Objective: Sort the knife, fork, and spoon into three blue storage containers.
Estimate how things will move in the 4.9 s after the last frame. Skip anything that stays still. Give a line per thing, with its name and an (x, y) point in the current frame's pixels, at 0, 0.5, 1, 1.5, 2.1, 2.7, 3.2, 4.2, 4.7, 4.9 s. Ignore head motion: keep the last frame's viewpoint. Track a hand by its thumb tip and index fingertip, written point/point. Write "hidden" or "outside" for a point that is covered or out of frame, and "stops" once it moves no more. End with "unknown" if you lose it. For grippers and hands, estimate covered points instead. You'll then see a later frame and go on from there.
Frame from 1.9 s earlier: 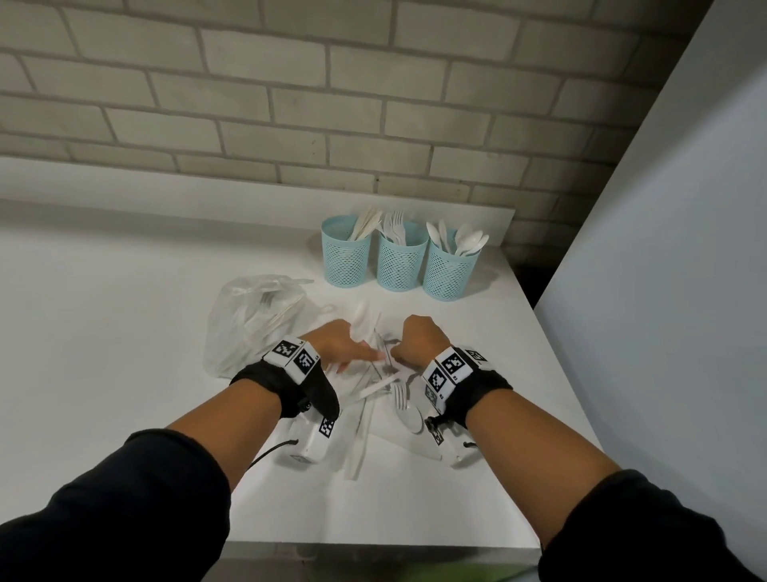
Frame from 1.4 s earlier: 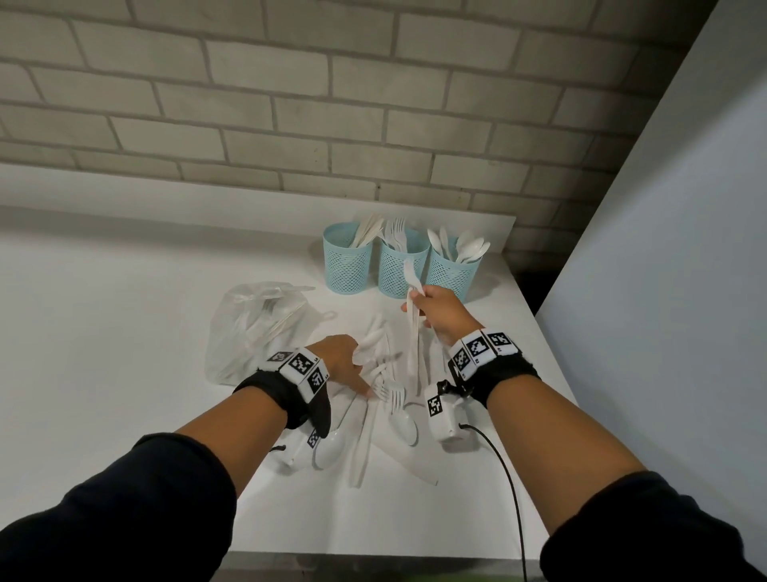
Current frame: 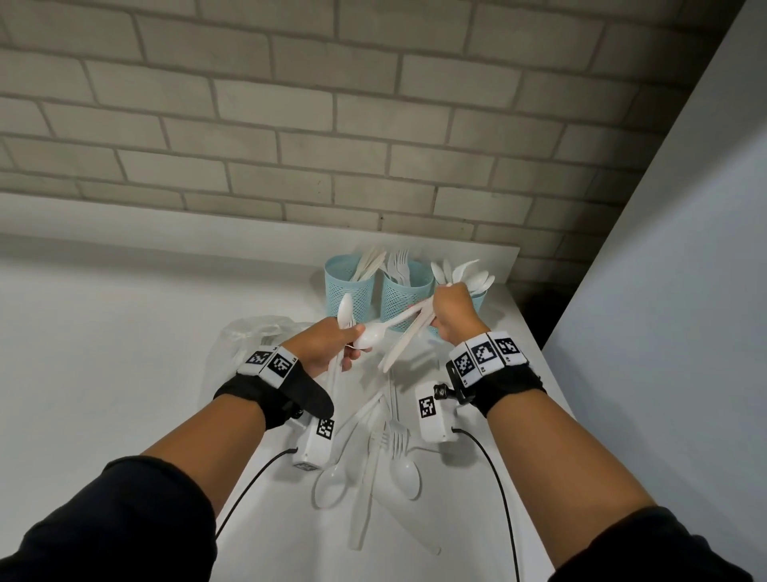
white plastic fork: (446, 292) (407, 318) (414, 320) (405, 313) (446, 240) (397, 268) hidden hidden hidden hidden
pair of white plastic knives: (407, 336) (392, 377) (394, 368) (382, 355) (378, 321) (372, 319) (376, 314) (354, 301) (387, 253) (391, 228)
pair of white plastic spoons: (345, 334) (327, 322) (358, 334) (358, 330) (356, 312) (353, 312) (348, 316) (332, 310) (331, 302) (325, 301)
left hand: (364, 327)/(367, 336) (341, 288)/(344, 311) (369, 315)/(377, 326) (391, 339)/(397, 329) (387, 308)/(386, 304) (383, 309)/(383, 303) (375, 309)/(383, 307) (336, 279)/(354, 284) (340, 274)/(356, 279) (332, 268)/(343, 278)
right hand: (432, 295)/(429, 295) (396, 315)/(390, 316) (401, 311)/(389, 320) (405, 299)/(390, 311) (449, 230)/(440, 238) (392, 249)/(398, 253) (398, 263)/(397, 264) (375, 307)/(379, 315) (385, 232)/(376, 237) (391, 214)/(387, 204)

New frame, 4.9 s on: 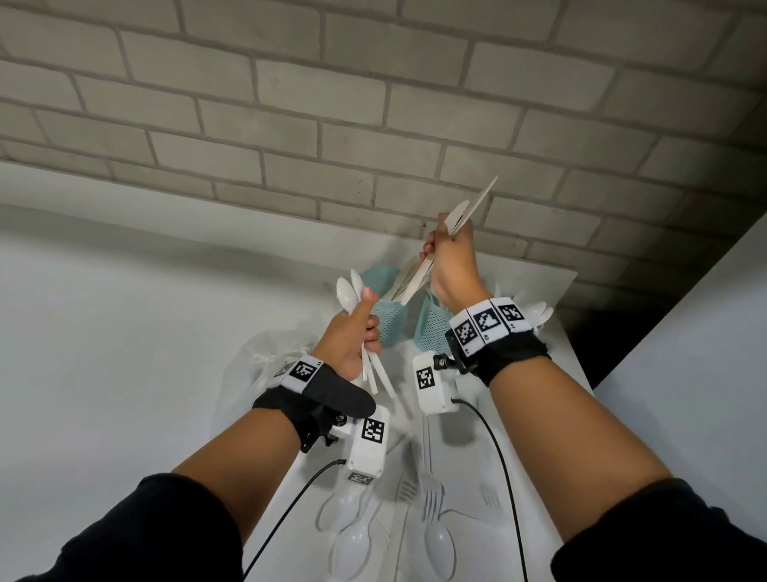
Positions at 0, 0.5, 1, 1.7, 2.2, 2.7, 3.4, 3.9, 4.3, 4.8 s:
pair of white plastic knives: (441, 246) (400, 275) hidden hidden hidden hidden hidden hidden hidden hidden
pair of white plastic spoons: (358, 324) (361, 322) (380, 322) (425, 341) (446, 316) (531, 299) hidden hidden hidden hidden
white plastic fork: hidden (379, 360) (380, 371) (416, 354) (413, 345) (420, 352) (460, 291) (456, 294) hidden hidden
bunch of white plastic forks: (491, 484) (491, 484) (491, 484) (491, 484) (491, 484) (491, 484) (491, 484) (491, 484) (491, 484) (488, 463)
left hand: (370, 287)/(381, 299) (378, 311)/(387, 296) (393, 315)/(403, 306) (452, 350)/(450, 350) (440, 324)/(438, 341) (422, 318)/(441, 324) (434, 327)/(439, 323) (416, 398)/(403, 396) (387, 546)/(382, 434) outside/(391, 464)
right hand: (443, 229)/(440, 219) (402, 258)/(410, 234) (393, 274)/(388, 264) (417, 304)/(421, 332) (439, 311)/(440, 302) (564, 266)/(555, 265) (487, 252)/(480, 242) (473, 290)/(466, 266) (494, 434)/(463, 426) (494, 472)/(496, 459)

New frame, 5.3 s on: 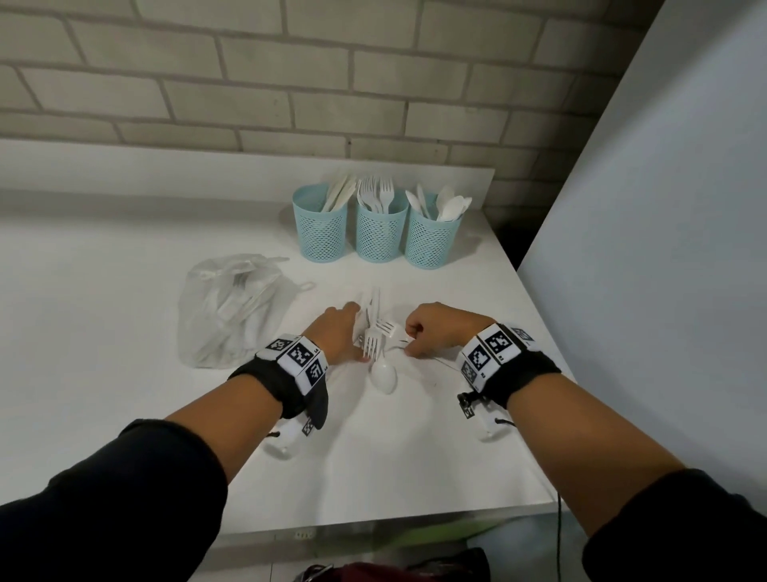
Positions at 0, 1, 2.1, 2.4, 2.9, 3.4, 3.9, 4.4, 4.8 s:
bunch of white plastic forks: (393, 332) (433, 298) (404, 142) (369, 192) hidden hidden hidden hidden hidden
white plastic knife: (363, 322) (347, 296) (345, 259) (346, 258) (350, 258) (371, 148) (323, 192) hidden hidden
pair of white plastic spoons: hidden (336, 313) (336, 266) (334, 267) (327, 276) (308, 265) (303, 262) (331, 274) (346, 273)
left hand: (371, 360)/(355, 310) (354, 294)/(357, 298) (348, 254)/(359, 251) (348, 256)/(361, 249) (349, 260)/(359, 256) (316, 245)/(325, 244) (311, 248)/(332, 245) (333, 252)/(349, 264) (352, 253)/(372, 287)
right hand: (408, 353)/(420, 345) (444, 291)/(443, 292) (388, 157)/(382, 145) (370, 195)/(379, 178) (348, 228)/(351, 202) (403, 119)/(399, 120) (320, 171)/(311, 165) (357, 237)/(373, 239) (384, 253)/(389, 252)

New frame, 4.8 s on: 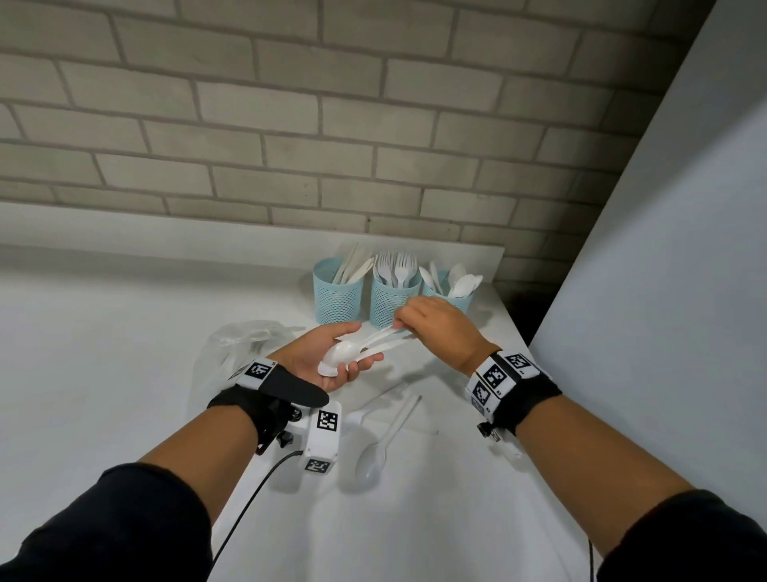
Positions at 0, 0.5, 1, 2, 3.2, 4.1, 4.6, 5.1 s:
pair of white plastic spoons: (360, 347) (363, 347) (378, 350) (454, 256) hidden hidden hidden hidden
white plastic spoon: (379, 450) (379, 450) (379, 450) (379, 450) (367, 441) (354, 352) (353, 331) (341, 337)
white plastic fork: (374, 406) (374, 406) (374, 406) (374, 406) (363, 425) (367, 355) (369, 342) (357, 342)
white plastic knife: hidden hidden hidden (406, 425) hidden (366, 391) (355, 377) (352, 376)
left hand: (366, 327)/(384, 362) (367, 337)/(382, 357) (388, 334)/(388, 337) (358, 363)/(349, 373) (339, 412)/(337, 401) (365, 359)/(366, 367) (356, 335)/(364, 343) (358, 338)/(363, 334)
right hand: (397, 328)/(402, 328) (415, 333)/(407, 323) (385, 344)/(389, 358) (449, 266)/(454, 247) (391, 434)/(391, 414) (356, 367)/(347, 375) (361, 344)/(346, 359) (365, 320)/(371, 326)

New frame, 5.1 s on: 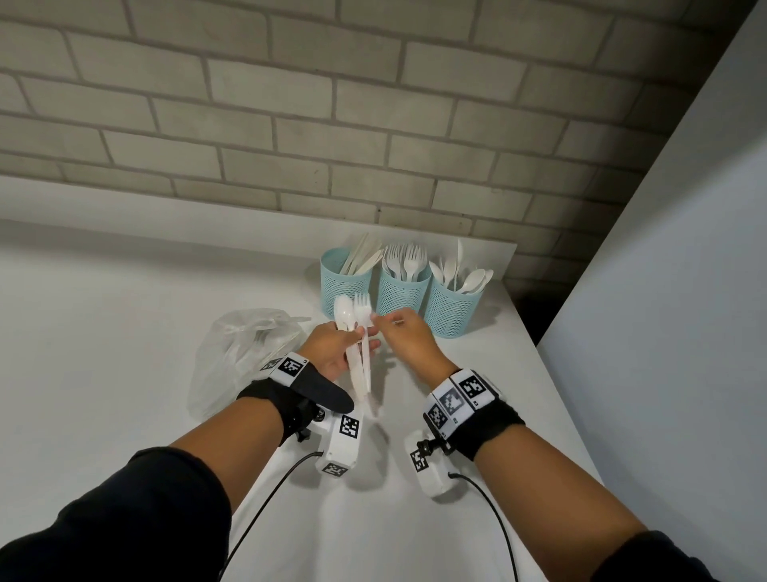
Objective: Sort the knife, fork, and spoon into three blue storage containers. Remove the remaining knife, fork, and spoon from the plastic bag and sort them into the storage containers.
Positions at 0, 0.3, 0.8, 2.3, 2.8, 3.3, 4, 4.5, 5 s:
clear plastic bag of cutlery: (240, 350) (240, 350) (240, 350) (240, 350) (240, 350) (240, 350) (240, 350) (257, 358) (358, 338)
white plastic spoon: (348, 330) (366, 310) (358, 301) hidden hidden hidden hidden hidden hidden
white plastic fork: (364, 336) (403, 302) (419, 260) hidden hidden hidden hidden hidden hidden
white plastic knife: (357, 370) (365, 348) (350, 343) (381, 326) (385, 314) (391, 214) hidden hidden hidden
left hand: (365, 331)/(369, 327) (382, 310)/(385, 307) (364, 295)/(379, 301) (387, 305)/(404, 302) (390, 290)/(401, 293) (333, 268)/(339, 267) (245, 317)/(246, 301) (261, 340)/(244, 332) (368, 310)/(357, 285)
right hand: (372, 313)/(378, 319) (398, 264)/(403, 250) (415, 257)/(420, 242) (442, 249)/(436, 235) (383, 268)/(383, 249) (422, 177)/(422, 172) (328, 254)/(310, 238) (279, 351)/(267, 297) (363, 311)/(373, 307)

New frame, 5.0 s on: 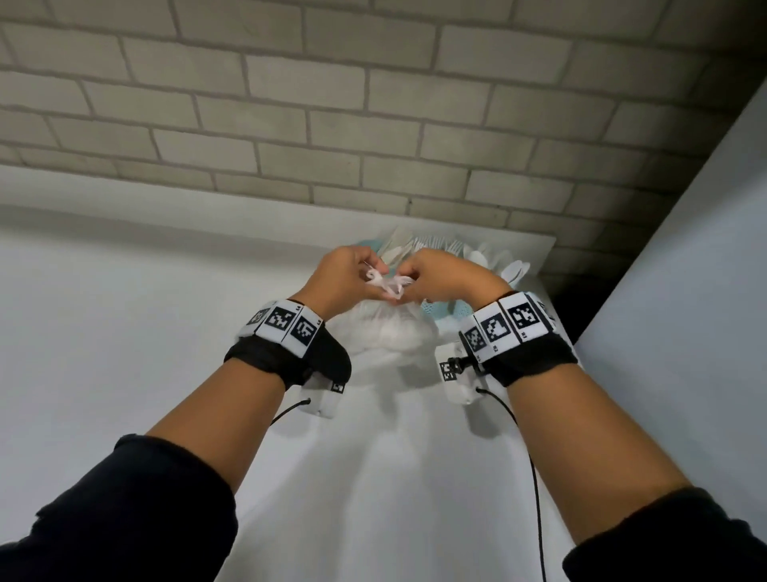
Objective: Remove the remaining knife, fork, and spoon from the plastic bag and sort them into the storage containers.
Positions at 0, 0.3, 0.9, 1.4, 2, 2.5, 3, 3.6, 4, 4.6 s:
clear plastic bag of cutlery: (383, 329) (438, 357) (429, 370) (432, 373) (425, 366) (428, 367) (428, 347) (419, 369) (419, 374) (414, 363)
left hand: (395, 302)/(385, 277) (441, 332)/(437, 306) (421, 331)/(417, 311) (422, 334)/(414, 329) (406, 316)/(400, 322) (420, 311)/(412, 303) (407, 255)/(416, 262) (427, 298)/(418, 295) (415, 323)/(395, 323) (383, 310)/(373, 304)
right hand: (390, 302)/(401, 299) (443, 332)/(454, 332) (449, 340)/(415, 320) (457, 275)/(447, 278) (450, 324)/(447, 327) (439, 306)/(440, 298) (498, 253)/(479, 254) (427, 308)/(432, 308) (429, 320)/(439, 311) (426, 331)/(441, 356)

